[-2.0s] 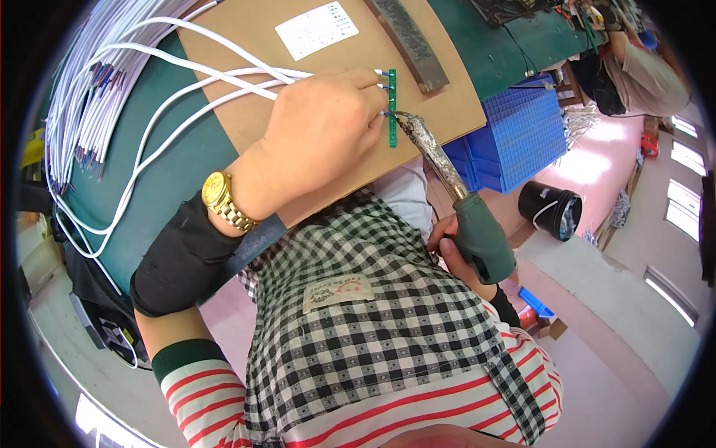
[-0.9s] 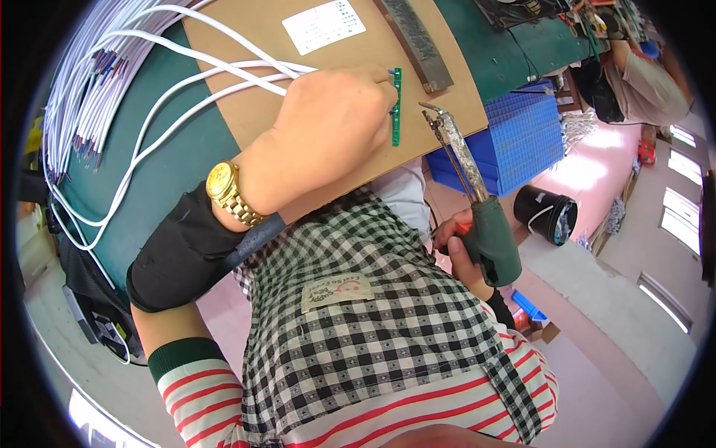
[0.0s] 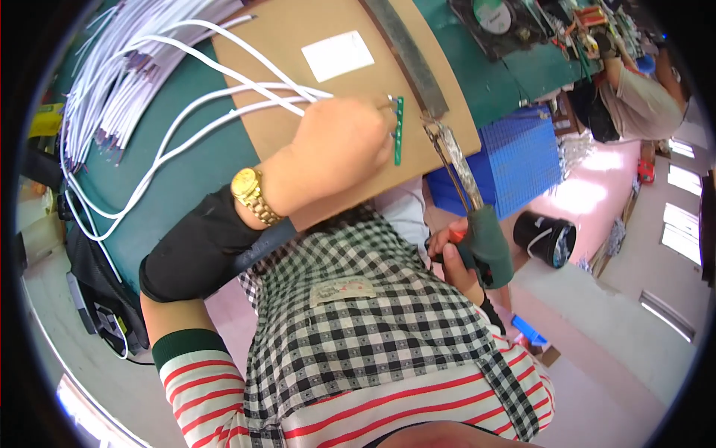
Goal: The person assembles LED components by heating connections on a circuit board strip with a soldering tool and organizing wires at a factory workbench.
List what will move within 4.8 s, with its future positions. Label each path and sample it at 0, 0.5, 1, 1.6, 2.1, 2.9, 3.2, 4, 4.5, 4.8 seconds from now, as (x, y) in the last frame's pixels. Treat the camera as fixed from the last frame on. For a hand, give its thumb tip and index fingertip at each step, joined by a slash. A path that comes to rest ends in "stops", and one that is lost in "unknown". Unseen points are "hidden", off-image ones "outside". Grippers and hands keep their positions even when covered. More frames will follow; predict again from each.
green soldering gun: (484, 226) (491, 218) (490, 217) (493, 217) (498, 206) (491, 205) (489, 209) (487, 204) (485, 201) (488, 194)
white cable with stripped ends: hidden hidden outside hidden hidden (138, 251) (143, 250) (144, 241) (151, 241) (149, 245)
left hand: (381, 134)/(376, 130) (355, 31)/(343, 26) outside unknown
right hand: (442, 247)/(452, 221) (453, 237)/(463, 215) (455, 235)/(463, 213) (456, 234)/(463, 212) (461, 226)/(465, 204) (451, 228)/(458, 202) (449, 233)/(454, 206) unknown

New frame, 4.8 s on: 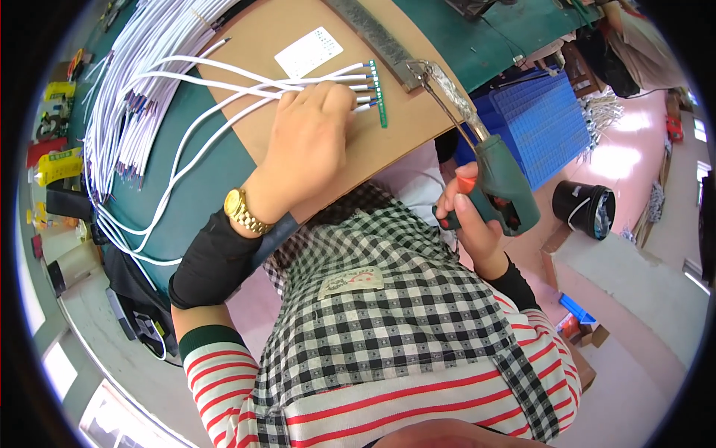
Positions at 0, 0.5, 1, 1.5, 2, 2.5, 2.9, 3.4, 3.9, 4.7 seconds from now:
green soldering gun: (499, 166) (494, 77) (503, 81) (516, 90) (519, 101) (505, 104) (501, 105) (489, 86) (494, 84) (502, 88)
white cable with stripped ends: (167, 263) (169, 274) (164, 273) (162, 278) (158, 279) (163, 270) (164, 263) stops
left hand: (343, 117)/(346, 111) (368, 146)/(368, 132) (377, 151)/(379, 148) (383, 151)/(386, 148) (386, 146)/(389, 131) (363, 125)/(372, 114) (358, 110)/(359, 105) (367, 112)/(366, 109) (369, 110)/(371, 107) (368, 111)/(365, 105)
right hand: (456, 199)/(457, 168) (416, 131)/(428, 80) (426, 136)/(440, 86) (429, 141)/(454, 89) (427, 138)/(458, 97) (429, 138)/(454, 103) (440, 145)/(453, 107) (436, 136)/(441, 97) (448, 129)/(448, 93) (460, 132)/(458, 93)

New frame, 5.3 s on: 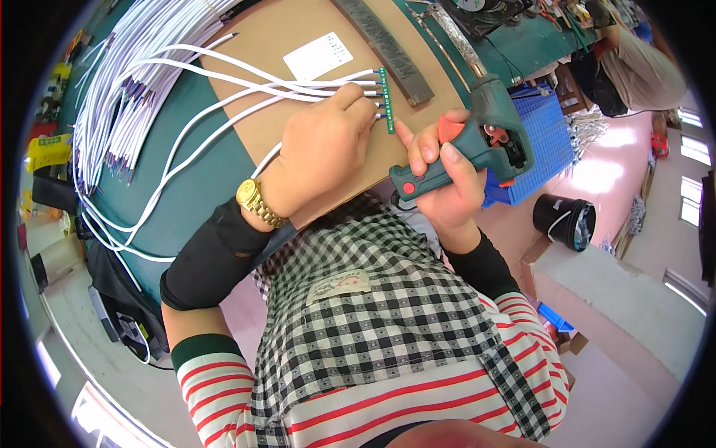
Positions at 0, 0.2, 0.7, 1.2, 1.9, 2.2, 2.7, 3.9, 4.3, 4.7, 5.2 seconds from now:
green soldering gun: (492, 106) (490, 102) (501, 127) (477, 218) (466, 214) (460, 218) (477, 223) (473, 217) (482, 214) (488, 204) (493, 193)
white cable with stripped ends: (162, 259) (161, 261) (161, 258) (165, 248) (167, 245) (167, 246) (166, 247) (164, 249) (163, 250) (163, 254) (160, 258)
left hand: (368, 122)/(368, 116) (372, 120)/(372, 111) (364, 138)/(374, 121) (361, 128)/(371, 117) stops
right hand: (450, 149)/(449, 109) (460, 144)/(447, 107) (459, 168)/(459, 132) (441, 240)/(439, 230) (436, 232)/(436, 233) (433, 234)/(436, 222) (436, 241)/(444, 226) (443, 232)/(445, 210) (446, 231)/(448, 205) (447, 226)/(453, 197) (450, 220)/(455, 191)

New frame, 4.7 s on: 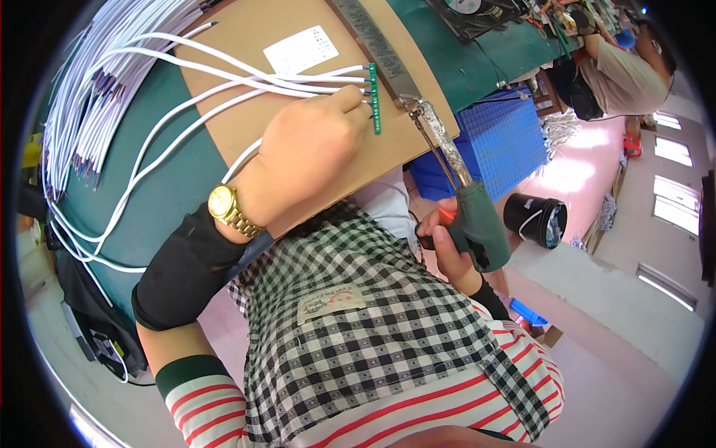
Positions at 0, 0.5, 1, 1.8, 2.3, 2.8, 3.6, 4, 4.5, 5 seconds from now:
green soldering gun: (475, 208) (481, 198) (478, 194) (472, 199) (478, 178) (491, 182) (479, 187) (490, 148) (487, 131) (487, 129)
white cable with stripped ends: (135, 270) (133, 274) (118, 283) (122, 272) stops
white cable with stripped ends: hidden hidden hidden outside hidden (143, 158) (143, 161) (146, 157) (146, 154) (146, 145)
left hand: (350, 126)/(352, 122) (353, 127)/(355, 121) (336, 141)/(351, 123) outside unknown
right hand: (433, 230)/(440, 202) (437, 225)/(442, 195) (439, 220)/(443, 193) (437, 222)/(442, 199) (441, 206)/(443, 180) (446, 207)/(447, 181) (435, 216)/(439, 185) (440, 184)/(441, 147) (436, 169)/(435, 128) (433, 167)/(436, 129)

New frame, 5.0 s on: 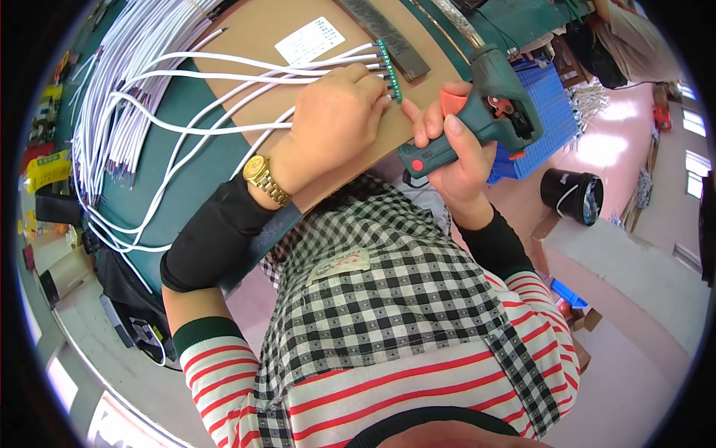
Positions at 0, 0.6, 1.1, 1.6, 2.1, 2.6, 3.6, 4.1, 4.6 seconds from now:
green soldering gun: (496, 78) (511, 127) (486, 201) (478, 200) (474, 199) (491, 202) (491, 197) (493, 188) (506, 177)
green circuit board strip with attached white wires: (390, 71) (390, 71) (390, 71) (390, 71) (390, 71) (390, 71) (390, 71) (390, 71) (386, 87)
white cable with stripped ends: (181, 129) (187, 130) (193, 131) (192, 132) (194, 131) (194, 132) (193, 133) (192, 131) (186, 152)
left hand: (381, 98)/(378, 93) (383, 96)/(377, 93) (381, 94)/(372, 95) (381, 93)/(373, 95) (384, 91)/(374, 93) (382, 93)/(374, 93) (382, 95)/(373, 96) (381, 93)/(373, 93) (366, 125)/(361, 115)
right hand: (451, 119)/(449, 85) (459, 165)/(464, 124) (456, 215)/(454, 215) (456, 210)/(453, 209) (450, 212)/(452, 203) (463, 213)/(461, 212) (459, 211)/(457, 189) (453, 207)/(457, 182) (464, 196)/(472, 175)

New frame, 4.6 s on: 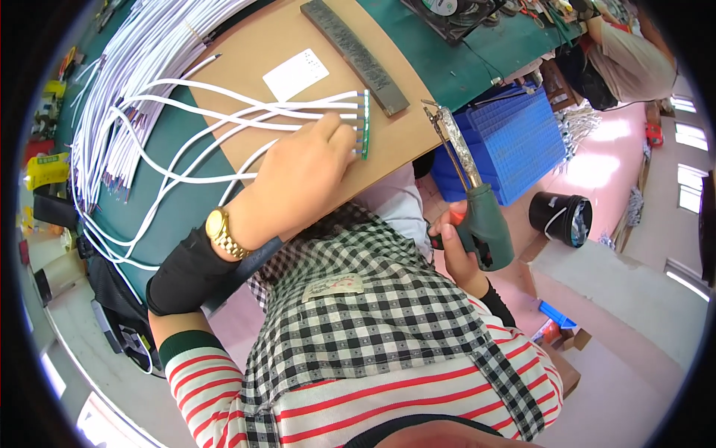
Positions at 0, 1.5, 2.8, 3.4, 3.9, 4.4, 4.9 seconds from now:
green soldering gun: (484, 209) (489, 191) (502, 181) (490, 180) (479, 195) (439, 209) (406, 123)
green circuit board strip with attached white wires: (366, 124) (362, 152) outside (322, 185) (323, 187) (321, 191) (318, 186)
white cable with stripped ends: (148, 268) (239, 191) hidden (209, 177) (203, 187) (208, 193) (191, 177)
white cable with stripped ends: (179, 178) (157, 187) hidden (198, 165) (192, 168) (195, 169) (177, 158)
left hand: (348, 159)/(342, 150) (217, 203)/(221, 165) unknown
right hand: (442, 228)/(451, 207) (449, 215)/(455, 192) (462, 202)/(469, 178) (449, 207)/(455, 180) (436, 223)/(442, 195) (402, 239)/(403, 207) (376, 158)/(362, 133)

